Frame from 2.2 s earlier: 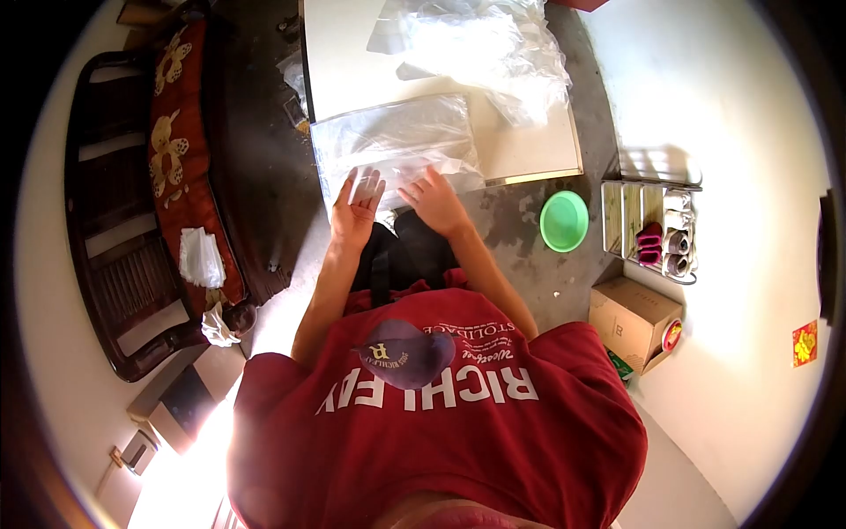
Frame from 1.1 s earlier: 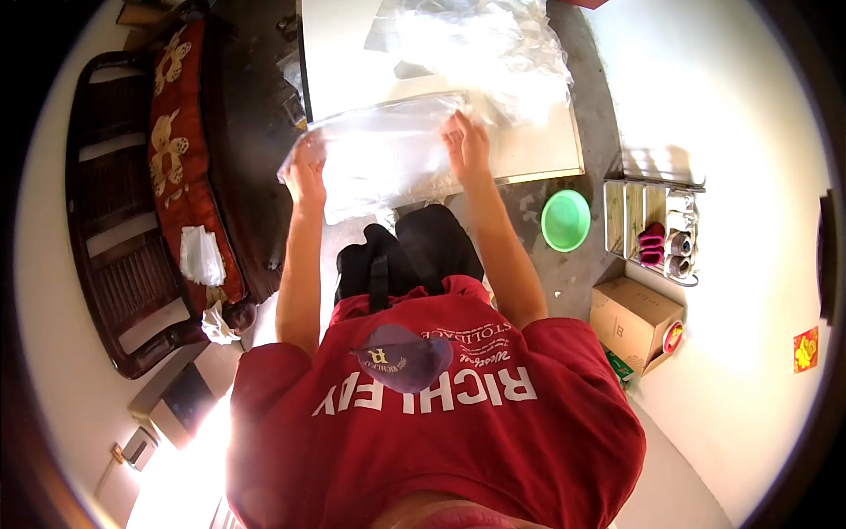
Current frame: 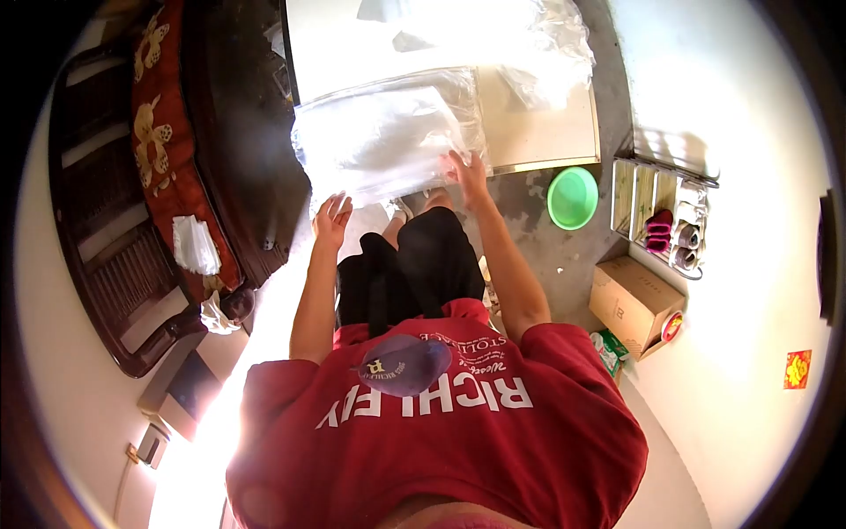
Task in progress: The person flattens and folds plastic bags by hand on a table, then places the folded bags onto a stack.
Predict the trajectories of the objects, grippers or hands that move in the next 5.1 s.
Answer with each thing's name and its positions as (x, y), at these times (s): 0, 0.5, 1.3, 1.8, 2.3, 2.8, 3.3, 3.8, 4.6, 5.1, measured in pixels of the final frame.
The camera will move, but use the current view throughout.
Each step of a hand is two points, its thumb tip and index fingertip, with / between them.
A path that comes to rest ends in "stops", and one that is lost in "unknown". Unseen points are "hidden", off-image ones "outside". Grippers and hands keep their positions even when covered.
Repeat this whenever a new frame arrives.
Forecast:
left hand: (329, 198)/(335, 196) (333, 200)/(342, 198) (326, 198)/(330, 195) (327, 198)/(327, 198) (326, 206)/(325, 207) (388, 152)/(381, 123) (382, 130)/(368, 105) (382, 168)/(369, 142) (328, 187)/(316, 189) (333, 196)/(321, 203)
right hand: (451, 151)/(457, 149) (473, 160)/(472, 166) (470, 150)/(472, 151) (474, 149)/(478, 151) (471, 151)/(478, 155) (423, 151)/(423, 122) (424, 118)/(426, 93) (402, 166)/(400, 137) (488, 168)/(504, 156) (480, 163)/(492, 162)

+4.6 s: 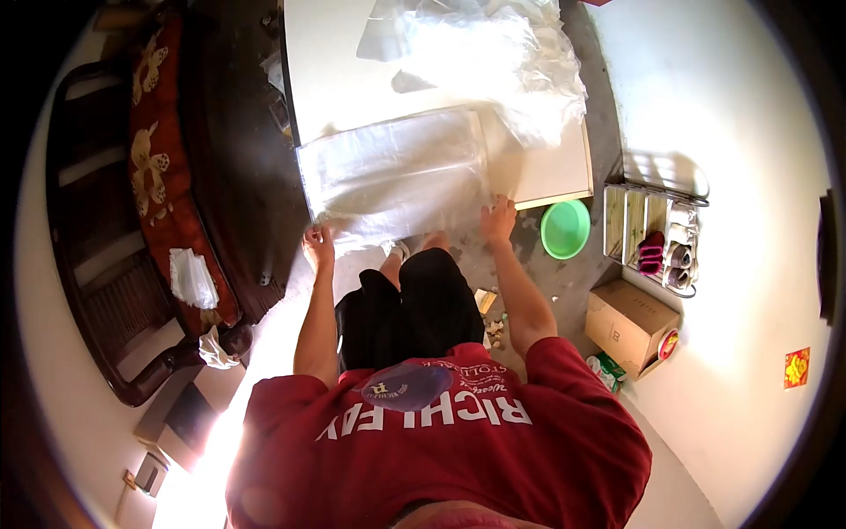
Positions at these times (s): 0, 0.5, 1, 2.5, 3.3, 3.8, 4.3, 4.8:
left hand: (328, 227)/(315, 228) (332, 236)/(320, 242) (335, 233)/(316, 236) (332, 238)/(333, 247) (338, 236)/(324, 235) (333, 224)/(321, 233) (335, 228)/(331, 235) (332, 233)/(333, 241)
right hand: (484, 207)/(500, 194) (477, 202)/(488, 200) (476, 205)/(482, 212) stops

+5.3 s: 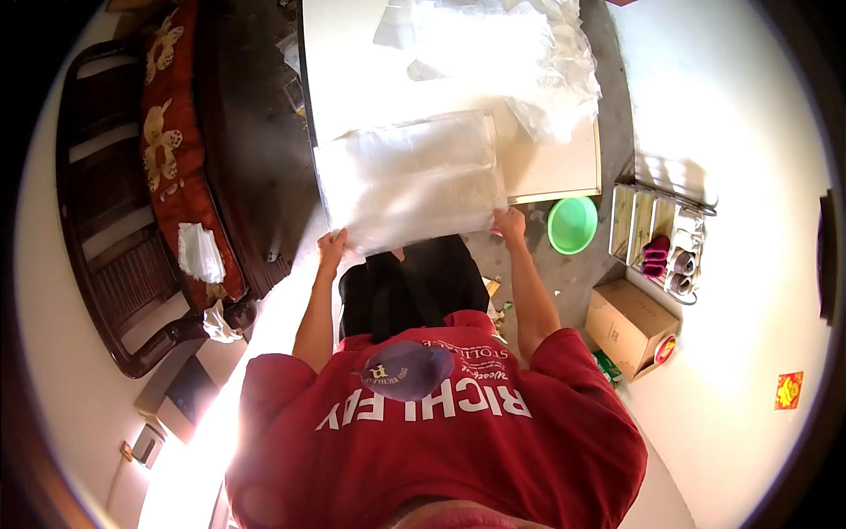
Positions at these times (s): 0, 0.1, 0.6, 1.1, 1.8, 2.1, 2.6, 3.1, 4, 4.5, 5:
clear plastic bag: (411, 181) (413, 186) (412, 173) (407, 155) (406, 148) (406, 150) (403, 156) (380, 151) (384, 152) (358, 161) (359, 165)
left hand: (344, 229)/(344, 240) (346, 233)/(347, 243) (320, 197)/(329, 200) (320, 170)/(329, 171) (363, 164)/(341, 144) (354, 163)/(325, 148) unknown
right hand: (494, 208)/(496, 214) (494, 215)/(497, 221) (500, 162)/(496, 170) (482, 128)/(479, 138) (440, 155)/(442, 134) (457, 148)/(463, 125) (476, 157)/(490, 162) (416, 154)/(430, 158) (426, 141)/(432, 148) (332, 189)/(340, 179) (395, 173)/(411, 171)

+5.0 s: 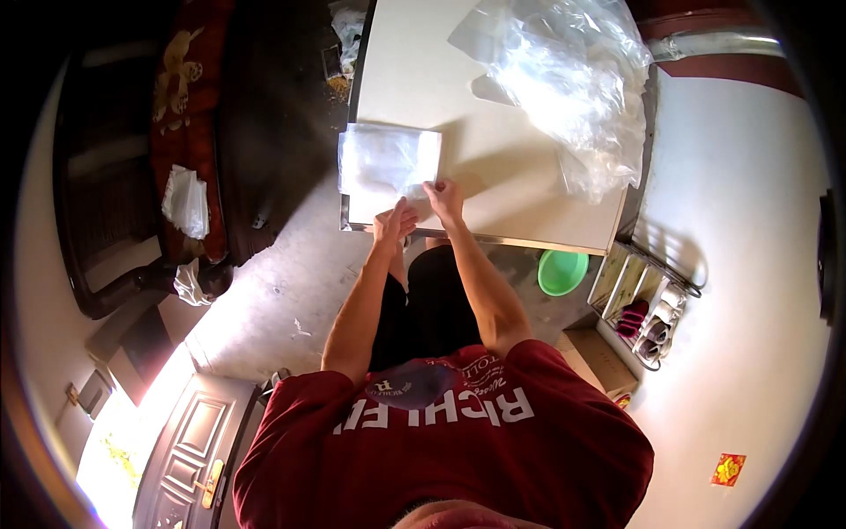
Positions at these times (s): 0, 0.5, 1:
clear plastic bag: (389, 161) (400, 181) (361, 238)
left hand: (404, 199)/(410, 209) (391, 191)/(397, 192) (354, 250)/(357, 242)
right hand: (424, 181)/(439, 183) (420, 207)/(426, 215) (379, 235)/(383, 234)

